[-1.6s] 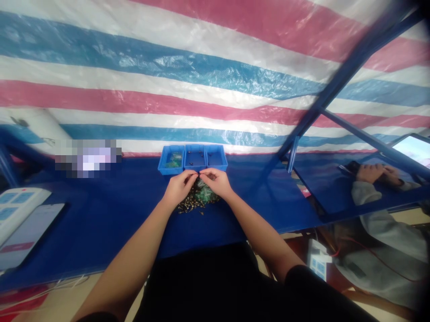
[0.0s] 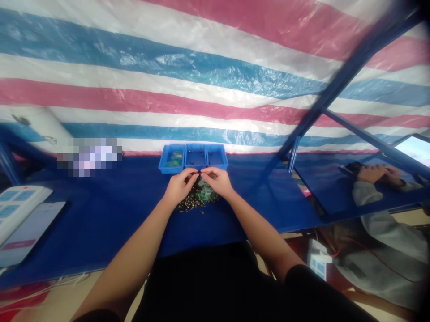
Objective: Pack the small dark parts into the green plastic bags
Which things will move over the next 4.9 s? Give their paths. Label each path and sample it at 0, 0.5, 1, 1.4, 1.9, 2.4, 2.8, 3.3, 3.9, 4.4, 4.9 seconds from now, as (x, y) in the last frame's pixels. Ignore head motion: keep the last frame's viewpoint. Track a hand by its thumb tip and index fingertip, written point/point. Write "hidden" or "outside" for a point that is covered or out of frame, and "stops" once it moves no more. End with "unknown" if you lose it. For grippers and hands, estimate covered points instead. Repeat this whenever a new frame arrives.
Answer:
small dark part: (200, 173) (199, 172) (199, 171) (199, 173) (200, 172) (200, 171) (199, 172) (199, 172) (199, 171) (199, 171) (214, 165)
right hand: (202, 175)/(201, 172) (202, 175)/(201, 172) (202, 175)/(201, 172) (202, 175)/(201, 172) (202, 175)/(201, 172) (202, 175)/(202, 171) (202, 175)/(202, 171) (202, 175)/(202, 171) (203, 174)/(202, 170) (203, 174)/(202, 171) (214, 164)/(215, 163)

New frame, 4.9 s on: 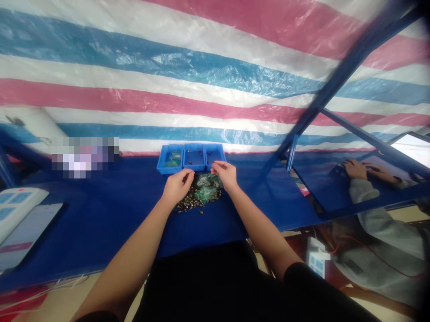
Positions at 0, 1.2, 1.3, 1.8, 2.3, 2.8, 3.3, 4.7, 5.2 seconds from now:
small green plastic bag: hidden (207, 178) (206, 177) (201, 173) stops
right hand: (213, 164)/(215, 163) (214, 173)/(217, 174) (213, 172)/(215, 174) (206, 171)/(206, 171) (205, 170)/(205, 170) (204, 171)/(205, 174) (204, 170)/(204, 172) (205, 171)/(205, 170) (207, 168)/(205, 170)

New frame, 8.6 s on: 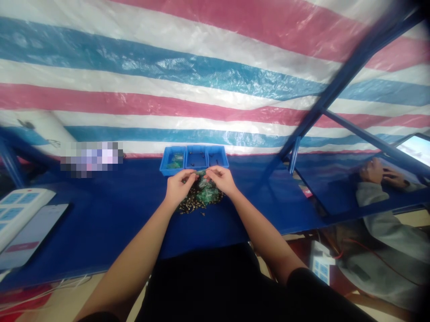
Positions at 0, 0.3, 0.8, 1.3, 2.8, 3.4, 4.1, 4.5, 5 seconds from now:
small green plastic bag: (201, 174) (199, 172) (200, 172) (202, 176) (199, 169) (202, 171) (201, 171) (201, 171) (182, 159)
left hand: (194, 175)/(195, 172) (197, 177)/(195, 175) (196, 176)/(194, 174) (200, 180)/(199, 174) (196, 175)/(191, 169) (195, 176)/(195, 174) (197, 177)/(196, 174) (198, 177)/(197, 174) (184, 169)/(180, 162)

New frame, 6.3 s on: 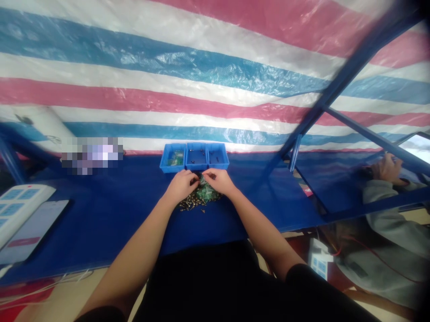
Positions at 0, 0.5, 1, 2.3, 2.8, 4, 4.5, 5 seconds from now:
left hand: (198, 183)/(199, 182) (199, 175)/(198, 175) (199, 176)/(199, 176) (198, 175)/(197, 175) (199, 176)/(198, 176) (199, 176)/(198, 175) (198, 176)/(198, 173) (198, 175)/(197, 177)

